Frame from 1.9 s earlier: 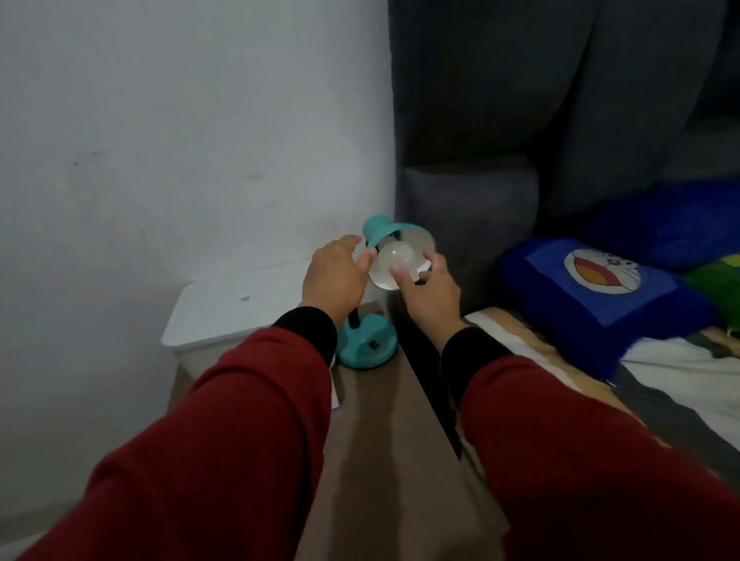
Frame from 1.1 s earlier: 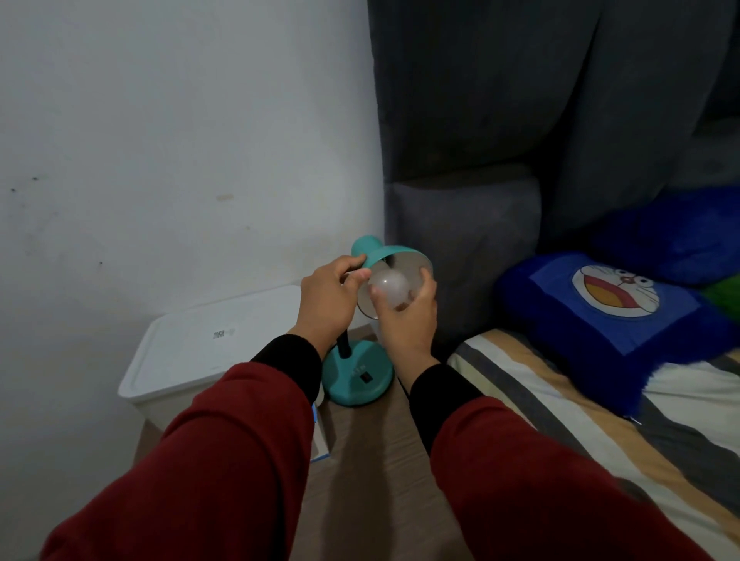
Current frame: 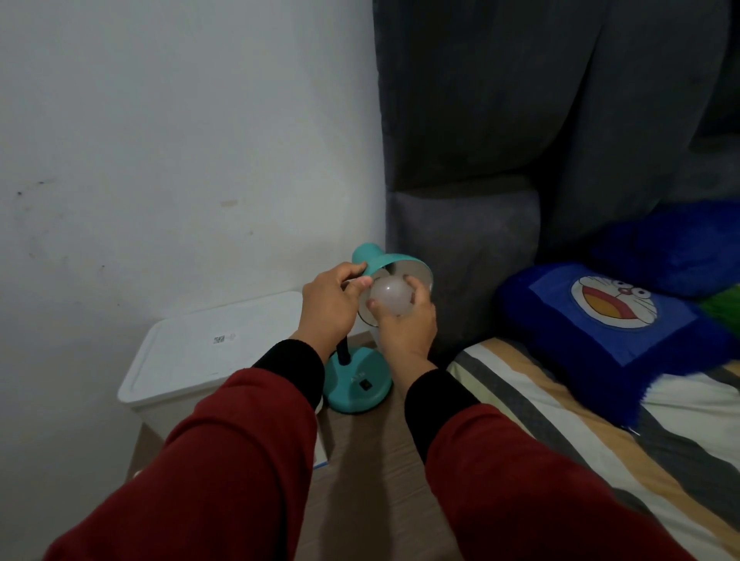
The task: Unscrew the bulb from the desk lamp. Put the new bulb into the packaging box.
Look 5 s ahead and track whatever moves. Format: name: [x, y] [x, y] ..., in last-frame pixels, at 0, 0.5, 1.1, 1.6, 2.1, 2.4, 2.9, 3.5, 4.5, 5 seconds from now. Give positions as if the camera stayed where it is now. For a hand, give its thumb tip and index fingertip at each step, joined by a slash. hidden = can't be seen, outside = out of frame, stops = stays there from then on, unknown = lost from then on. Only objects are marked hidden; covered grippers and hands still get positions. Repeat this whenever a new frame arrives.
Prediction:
white light bulb: [392, 294] [390, 296] [393, 295] [393, 293] [393, 295] [396, 297] [399, 301] [406, 363] [341, 443] [343, 447]
blue and white bulb packaging box: [320, 448] [320, 448] [320, 448] [320, 448] [320, 448] [320, 448] [320, 448] [320, 448] [306, 427] [300, 427]
left hand: [367, 275]/[365, 262] [365, 275]/[364, 262] [366, 274]/[364, 260] [366, 274]/[364, 260] [365, 275]/[365, 263] [366, 275]/[366, 261] [367, 274]/[362, 260] [326, 385]/[322, 366] [296, 437]/[288, 412] [294, 434]/[264, 403]
right hand: [369, 297]/[405, 276] [373, 292]/[405, 281] [369, 298]/[406, 278] [374, 296]/[408, 272] [375, 288]/[409, 278] [374, 303]/[411, 274] [383, 320]/[421, 270] [402, 386]/[405, 339] [341, 464]/[342, 421] [309, 436]/[303, 395]

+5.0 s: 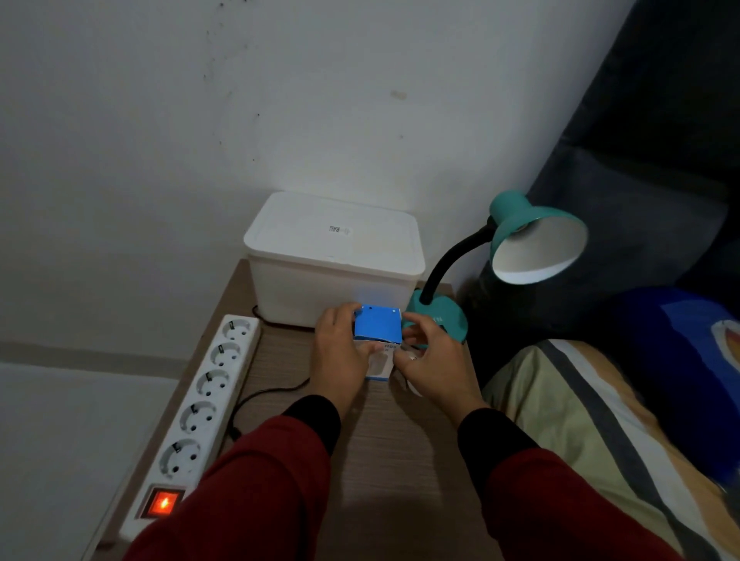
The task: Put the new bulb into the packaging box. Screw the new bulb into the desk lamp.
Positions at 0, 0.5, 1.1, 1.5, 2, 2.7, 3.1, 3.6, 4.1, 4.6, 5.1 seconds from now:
white light bulb: hidden [375, 328] [375, 328] [376, 321] [404, 327] [467, 319] [454, 314] [454, 318] [559, 292] [533, 255] [535, 248]
blue and white bulb packaging box: [378, 339] [381, 345] [374, 344] [374, 346] [376, 344] [380, 346] [377, 342] [377, 343] [394, 353] stops
left hand: [377, 341]/[359, 303] [385, 344]/[371, 281] [380, 351]/[370, 264] [381, 351]/[370, 264] [383, 352]/[369, 262] [377, 327]/[380, 307] [370, 332]/[374, 310] [371, 335]/[377, 316] [487, 232]/[486, 204] [513, 223]/[538, 206] [511, 219]/[535, 206]
right hand: [398, 348]/[403, 310] [400, 323]/[408, 299] [370, 334]/[378, 303] [373, 323]/[391, 286] [395, 334]/[404, 287] [449, 313]/[466, 293] [438, 312]/[451, 292] [434, 322]/[452, 294] [534, 296]/[582, 272] [518, 264]/[554, 238] [535, 235]/[563, 237]

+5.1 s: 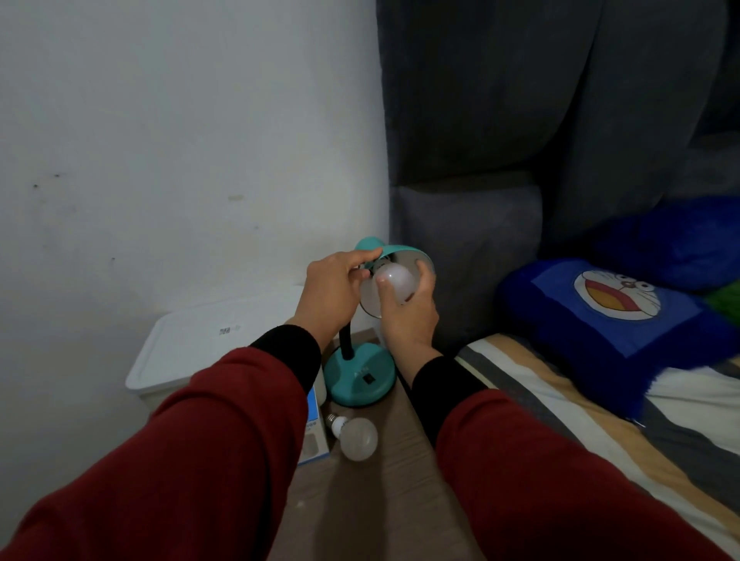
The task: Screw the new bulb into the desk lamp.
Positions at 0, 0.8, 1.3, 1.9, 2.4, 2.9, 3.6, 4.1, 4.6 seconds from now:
right hand: [383, 274]/[414, 263] [390, 278]/[413, 281] [375, 292]/[401, 291] [373, 295]/[408, 267] [377, 285]/[411, 275] [379, 283]/[409, 273] [377, 283]/[415, 267] [386, 277]/[417, 263] [389, 280]/[408, 270]

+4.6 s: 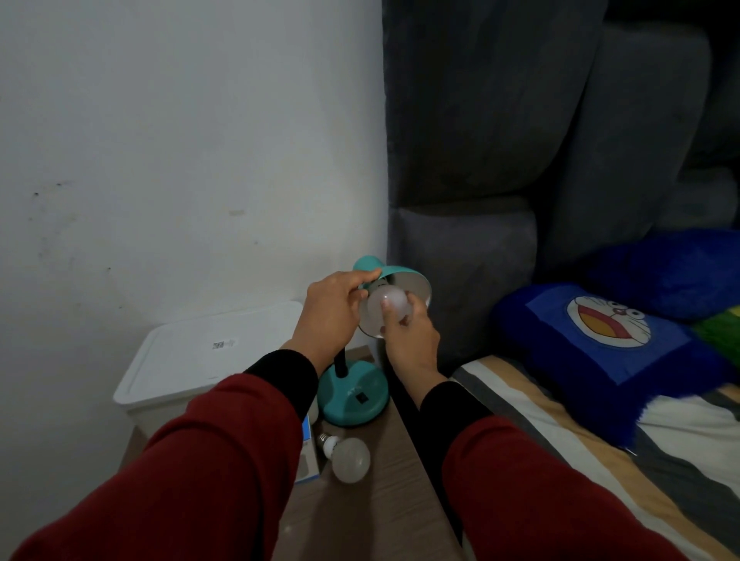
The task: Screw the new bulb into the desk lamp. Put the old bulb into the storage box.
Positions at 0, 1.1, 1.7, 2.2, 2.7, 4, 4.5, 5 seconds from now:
white storage box lid: [219, 346] [219, 346] [219, 346] [219, 346] [220, 347] [248, 450] outside outside
left hand: [356, 289]/[374, 270] [364, 301]/[371, 263] [297, 360]/[282, 342] [162, 398]/[159, 375] [180, 402]/[153, 355] outside/[122, 521] outside outside
right hand: [387, 301]/[405, 291] [373, 317]/[422, 290] [381, 348]/[399, 327] [279, 389]/[297, 351] [251, 387]/[274, 332] [292, 553]/[334, 461] outside outside

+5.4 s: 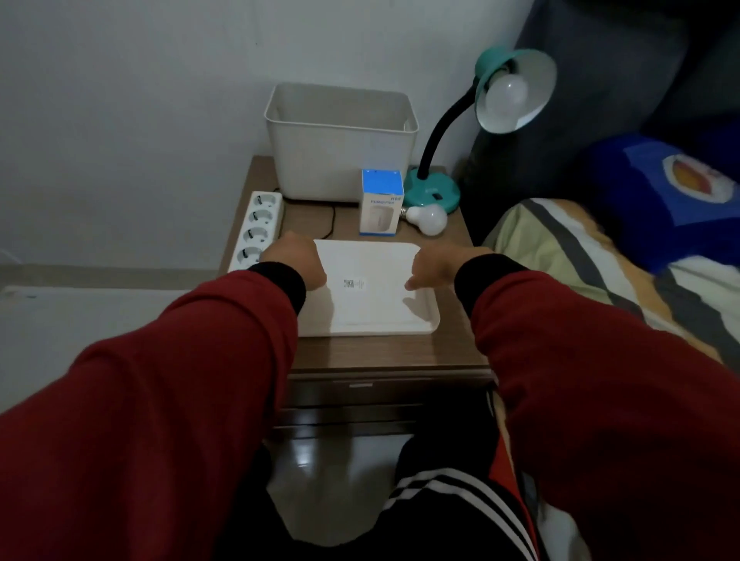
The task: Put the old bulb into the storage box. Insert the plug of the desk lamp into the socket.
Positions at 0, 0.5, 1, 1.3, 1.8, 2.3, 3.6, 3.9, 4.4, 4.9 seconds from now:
white light bulb: [428, 219] [428, 219] [417, 212] [433, 173] [411, 69] [366, 112] [370, 120] stops
left hand: [316, 268]/[300, 260] [315, 222]/[302, 218] [325, 217]/[306, 221] [320, 181]/[306, 175] [299, 59]/[287, 56] [320, 113]/[308, 110] [296, 51]/[286, 48] [304, 112]/[284, 100] [338, 286]/[298, 239] [338, 317]/[301, 278]
right hand: [396, 284]/[417, 278] [417, 227]/[424, 195] [403, 223]/[417, 201] [419, 184]/[428, 165] [397, 83]/[405, 64] [365, 127]/[363, 110] [398, 90]/[412, 81] [412, 130]/[427, 115] [394, 290]/[425, 247] [388, 310]/[421, 275]

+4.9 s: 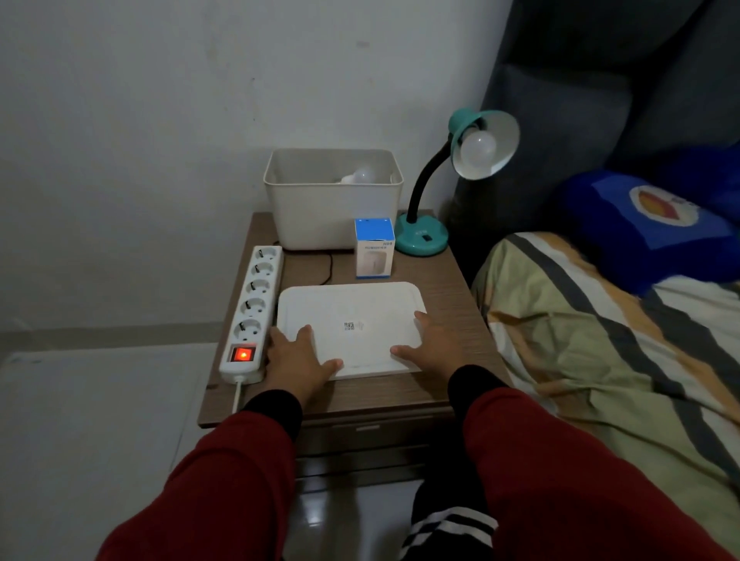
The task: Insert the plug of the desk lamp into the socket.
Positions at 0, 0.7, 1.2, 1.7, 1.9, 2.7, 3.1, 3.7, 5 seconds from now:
white storage box lid: [353, 327] [356, 289] [344, 179] [335, 166] [335, 166] [334, 164] stops
left hand: [340, 360]/[302, 325] [335, 316]/[290, 291] [322, 195]/[284, 177] [315, 170]/[280, 157] [314, 169]/[280, 157] [312, 165]/[280, 157] [310, 171]/[278, 174] [252, 164]/[239, 158] [237, 337]/[233, 311]
right hand: [388, 350]/[418, 313] [398, 312]/[430, 295] [380, 201]/[413, 188] [368, 175]/[393, 166] [368, 174]/[393, 184] [373, 169]/[392, 165] [378, 165]/[389, 179] [361, 173]/[379, 172] [280, 324]/[289, 301]

